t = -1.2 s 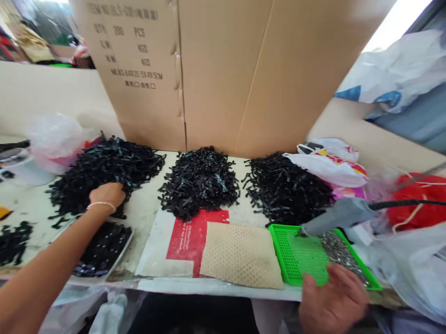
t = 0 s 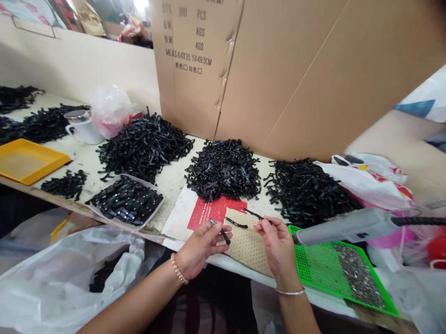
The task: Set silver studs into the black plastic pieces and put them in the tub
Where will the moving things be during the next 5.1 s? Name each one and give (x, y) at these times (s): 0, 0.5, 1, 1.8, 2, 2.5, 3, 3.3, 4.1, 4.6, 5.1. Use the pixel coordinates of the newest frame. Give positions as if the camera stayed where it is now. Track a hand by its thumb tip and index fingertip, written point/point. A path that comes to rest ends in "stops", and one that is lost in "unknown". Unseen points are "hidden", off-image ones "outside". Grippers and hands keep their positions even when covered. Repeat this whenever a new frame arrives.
black plastic link: (221, 231) (231, 232) (235, 234) (234, 234) (234, 234) (235, 234) (221, 220) (215, 219) (224, 220) (217, 216) (226, 228)
curved black plastic strip: (254, 214) (238, 237) (239, 237) (236, 239) (236, 239) (236, 241) (228, 229) (220, 230) (226, 232) (224, 230) (233, 242)
curved black plastic strip: (236, 223) (236, 223) (236, 223) (236, 223) (236, 223) (236, 223) (236, 223) (251, 214) (268, 216) stops
curved black plastic strip: hidden hidden hidden hidden hidden hidden hidden hidden (266, 192) (231, 222) (240, 229)
left hand: (225, 225)/(223, 232) (237, 237)/(238, 238) (241, 242)/(239, 251) (237, 244)/(237, 250) (238, 244)/(238, 249) (240, 243)/(237, 255) (223, 223)/(223, 231) (218, 223)/(219, 229) (227, 220)/(226, 231) (219, 220)/(222, 225) (227, 231)/(227, 238)
right hand: (263, 223)/(265, 221) (249, 235)/(249, 245) (249, 236)/(244, 244) (245, 239)/(242, 247) (244, 239)/(241, 249) (244, 240)/(240, 246) (240, 226)/(240, 218) (254, 219)/(251, 219) (260, 193)/(259, 194) (240, 221)/(236, 221) (244, 227)/(237, 225)

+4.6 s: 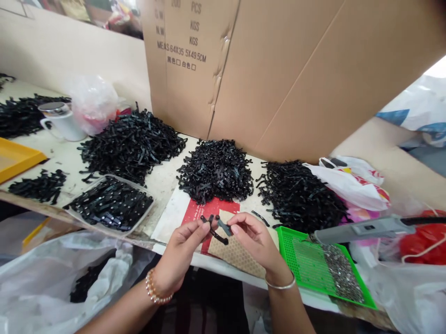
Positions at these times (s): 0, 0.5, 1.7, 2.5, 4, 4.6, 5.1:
black plastic link: (210, 221) (219, 233) (227, 251) (222, 249) (220, 238) (214, 230) (234, 226)
curved black plastic strip: (217, 236) (227, 249) (228, 282) (225, 276) (225, 265) (219, 249) (233, 244)
curved black plastic strip: (224, 226) (233, 234) (235, 245) (230, 243) (226, 230) (210, 227) (231, 220)
left hand: (212, 226)/(215, 230) (220, 238)/(220, 243) (233, 258)/(233, 270) (229, 253)/(227, 263) (228, 244)/(224, 251) (220, 237)/(215, 238) (239, 231)/(235, 231)
right hand: (233, 225)/(229, 225) (238, 232)/(230, 229) (227, 238)/(219, 230) (226, 239)/(217, 226) (226, 233)/(225, 220) (221, 240)/(222, 241) (300, 235)/(335, 229)

